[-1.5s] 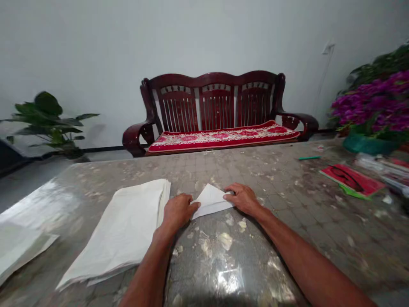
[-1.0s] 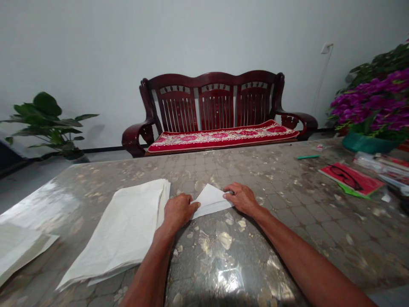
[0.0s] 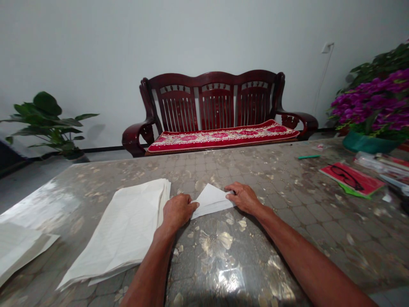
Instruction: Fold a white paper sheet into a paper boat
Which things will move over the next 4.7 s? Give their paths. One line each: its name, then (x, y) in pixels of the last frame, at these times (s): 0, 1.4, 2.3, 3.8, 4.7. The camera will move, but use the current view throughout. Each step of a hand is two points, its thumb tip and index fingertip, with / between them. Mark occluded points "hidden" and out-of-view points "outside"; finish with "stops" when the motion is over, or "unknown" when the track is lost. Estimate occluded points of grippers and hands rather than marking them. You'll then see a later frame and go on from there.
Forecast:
left hand: (196, 204)/(190, 208) (196, 203)/(191, 208) (195, 204)/(189, 207) (216, 198)/(203, 200) (194, 206)/(186, 212)
right hand: (229, 196)/(224, 190) (215, 201)/(222, 197) (227, 198)/(229, 197) (233, 197)/(230, 196) (233, 197)/(229, 195)

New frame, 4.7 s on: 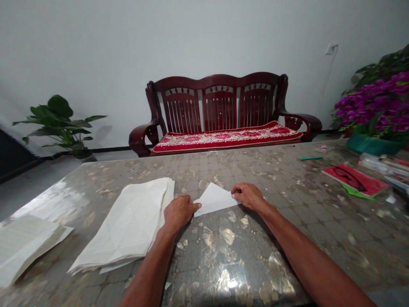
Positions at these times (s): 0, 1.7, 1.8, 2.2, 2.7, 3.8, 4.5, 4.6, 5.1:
folded white paper: (214, 199) (214, 198) (215, 198) (215, 198) (214, 198) (218, 201) (220, 205) (220, 207) (221, 208)
left hand: (197, 203)/(190, 209) (210, 219)/(207, 203) (210, 219)/(207, 202) (209, 218)/(202, 202) (205, 213)/(203, 203) (201, 204)/(199, 200) (212, 203)/(208, 198) (212, 204)/(208, 199) (214, 201)/(212, 193)
right hand: (236, 196)/(232, 194) (231, 202)/(223, 205) unknown

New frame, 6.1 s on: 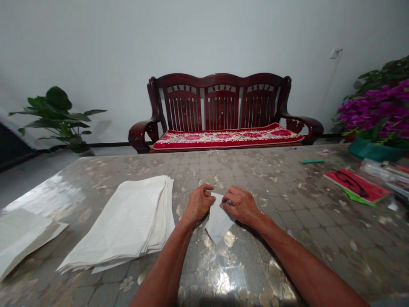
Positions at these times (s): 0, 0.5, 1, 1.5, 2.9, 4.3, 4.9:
folded white paper: (219, 219) (215, 189) (223, 188) (220, 196) stops
left hand: (213, 198)/(213, 190) (201, 180)/(202, 180) (222, 197)/(218, 183) (209, 200)/(210, 179) (220, 209)/(223, 207) (207, 205)/(208, 208) (205, 201)/(202, 206)
right hand: (224, 204)/(224, 203) (226, 198)/(221, 195) (229, 190)/(227, 187) (234, 191)/(233, 183) (232, 206)/(227, 206) (234, 201)/(233, 204) (234, 195)/(236, 199)

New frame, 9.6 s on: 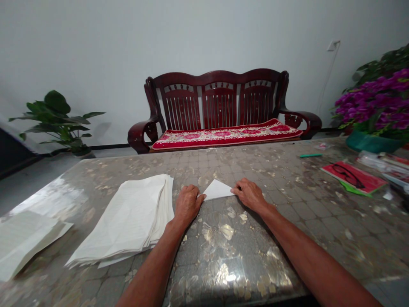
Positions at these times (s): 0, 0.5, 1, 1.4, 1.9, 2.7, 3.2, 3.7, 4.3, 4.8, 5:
left hand: (203, 195)/(199, 198) (203, 195)/(199, 199) (203, 196)/(201, 196) (206, 198)/(218, 193) (211, 201)/(220, 196) (207, 208)/(212, 200) (209, 208)/(212, 200) (209, 208)/(212, 199) (211, 208)/(209, 197) (219, 215)/(218, 199) (212, 213)/(211, 199)
right hand: (233, 190)/(236, 192) (233, 189)/(236, 191) (233, 189)/(236, 191) (233, 189)/(235, 191) (233, 190)/(236, 191) (237, 189)/(232, 188) (222, 192)/(231, 191) (235, 192)/(238, 191) (239, 191)/(234, 191) (234, 196)/(227, 196) (238, 196)/(231, 197)

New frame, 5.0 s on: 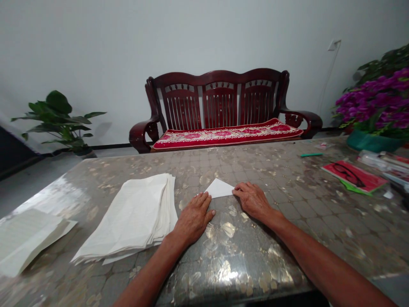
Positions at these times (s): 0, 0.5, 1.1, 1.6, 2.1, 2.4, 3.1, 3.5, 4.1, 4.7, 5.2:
left hand: (214, 211)/(212, 198) (225, 206)/(225, 194) (221, 213)/(214, 196) (212, 213)/(206, 198) (211, 213)/(204, 198) (210, 209)/(205, 196) (209, 203)/(205, 192) (208, 200)/(205, 192) (217, 199)/(215, 188) (213, 201)/(210, 191) (211, 200)/(208, 192)
right hand: (239, 195)/(233, 195) (238, 193)/(234, 196) (242, 193)/(237, 195) (243, 193)/(238, 195) (241, 194)/(238, 195) (237, 192)/(238, 193) (235, 189)/(236, 190) (235, 188)/(236, 189) (235, 187)/(236, 190) (237, 188)/(237, 190) (220, 186)/(233, 183)

